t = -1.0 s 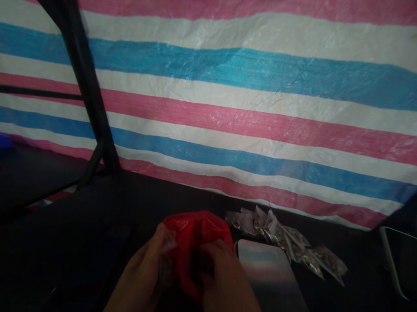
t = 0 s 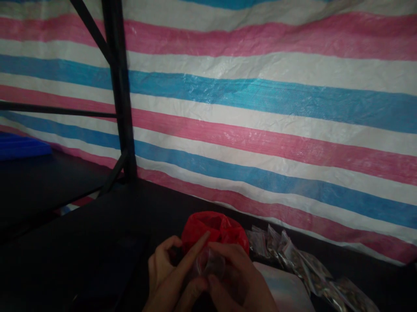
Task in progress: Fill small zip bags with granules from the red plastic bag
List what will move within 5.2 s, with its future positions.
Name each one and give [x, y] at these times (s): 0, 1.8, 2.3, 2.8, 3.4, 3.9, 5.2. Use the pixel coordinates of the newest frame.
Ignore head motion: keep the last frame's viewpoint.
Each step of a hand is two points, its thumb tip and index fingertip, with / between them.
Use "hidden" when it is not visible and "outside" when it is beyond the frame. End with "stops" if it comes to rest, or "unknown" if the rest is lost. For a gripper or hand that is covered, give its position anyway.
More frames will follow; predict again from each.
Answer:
red plastic bag: [215, 236] [215, 236] [215, 236] [210, 248] [209, 254] [204, 251] [207, 250]
small clear zip bag: [192, 273] hidden [179, 260] [184, 260] [153, 260] [165, 262] [169, 259]
small clear measuring cup: [212, 263] hidden [237, 245] hidden hidden hidden [214, 270]

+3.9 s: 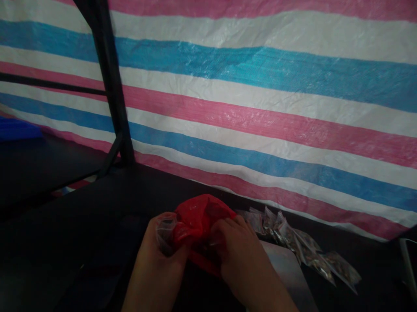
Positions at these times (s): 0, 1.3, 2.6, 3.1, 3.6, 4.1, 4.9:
red plastic bag: [203, 227] [206, 226] [204, 241] [202, 232] stops
small clear zip bag: [166, 236] [169, 234] [165, 235] [162, 231] [191, 241] [218, 250] [194, 252]
small clear measuring cup: hidden [212, 244] [205, 234] [211, 230] [223, 229] [234, 239] [223, 227]
left hand: [197, 231]/[181, 216] [193, 241]/[183, 218] [188, 220]/[187, 223] [190, 217]/[183, 212] unknown
right hand: [228, 254]/[210, 241] [219, 258]/[202, 237] [212, 248]/[204, 227] [217, 245]/[208, 225] [227, 242]/[221, 224] [243, 251]/[219, 233] [231, 239]/[221, 218]

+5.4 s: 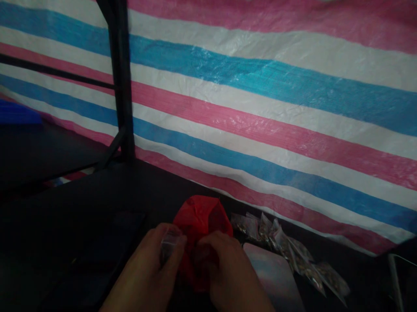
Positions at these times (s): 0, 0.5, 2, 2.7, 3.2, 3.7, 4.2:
red plastic bag: [202, 234] [198, 235] [206, 246] [206, 246] [206, 245] [207, 242] [206, 239]
small clear zip bag: [171, 247] [166, 241] [177, 242] [181, 244] [183, 245] [180, 246] [180, 241]
small clear measuring cup: [205, 257] [209, 252] [222, 266] [213, 262] [213, 261] [212, 258] [220, 246]
left hand: [187, 236]/[183, 240] [185, 236]/[184, 237] [194, 252]/[184, 221] unknown
right hand: [215, 268]/[193, 252] [217, 267]/[201, 249] [234, 287]/[218, 265] [228, 287]/[207, 262] [232, 283]/[211, 256] [223, 277]/[203, 256] [226, 262]/[216, 235]

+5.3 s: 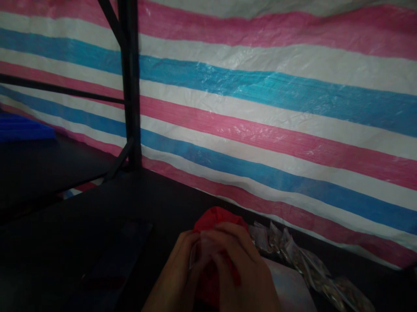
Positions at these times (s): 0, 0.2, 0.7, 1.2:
small clear zip bag: [197, 256] [192, 254] [186, 255] [176, 255]
small clear measuring cup: [210, 246] [231, 252] [214, 255] [216, 262]
left hand: [206, 249]/[207, 247] [201, 244]/[203, 242] [208, 259]/[203, 251] [203, 260]/[198, 248]
right hand: [222, 253]/[200, 236] [238, 260]/[222, 241] [221, 264]/[206, 245] [228, 279]/[205, 258]

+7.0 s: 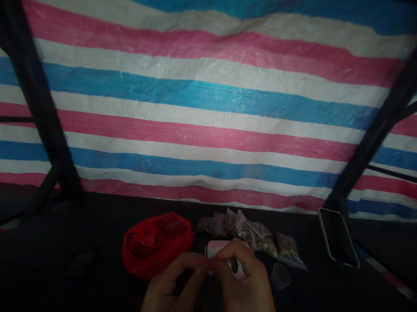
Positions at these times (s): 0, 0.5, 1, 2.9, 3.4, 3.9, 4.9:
red plastic bag: [157, 244] [157, 244] [157, 244] [150, 239] [162, 267] [134, 300] outside
small clear zip bag: [210, 284] [211, 278] [215, 243] [269, 238] [270, 241] stops
right hand: [214, 259]/[211, 269] [215, 247]/[215, 263] [216, 244]/[212, 248] [256, 236]/[251, 228] [194, 280]/[169, 277] [193, 266]/[187, 249] [180, 264]/[189, 239]

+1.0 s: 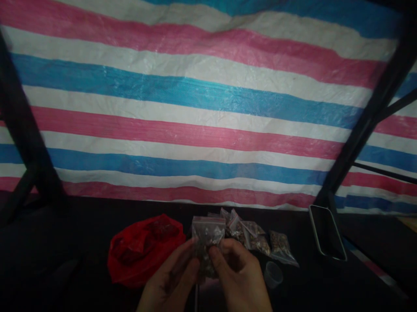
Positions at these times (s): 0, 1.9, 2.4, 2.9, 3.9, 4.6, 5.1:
red plastic bag: [145, 249] [138, 245] [147, 276] outside outside outside outside
small clear zip bag: [208, 244] [261, 237] [262, 240] stops
left hand: [201, 257]/[199, 243] [144, 264]/[153, 248] unknown
right hand: [206, 247]/[203, 250] [248, 236]/[243, 228] [184, 286]/[156, 285] [182, 272]/[176, 254] [168, 271]/[178, 243] [196, 272]/[198, 229] [171, 253]/[177, 244]

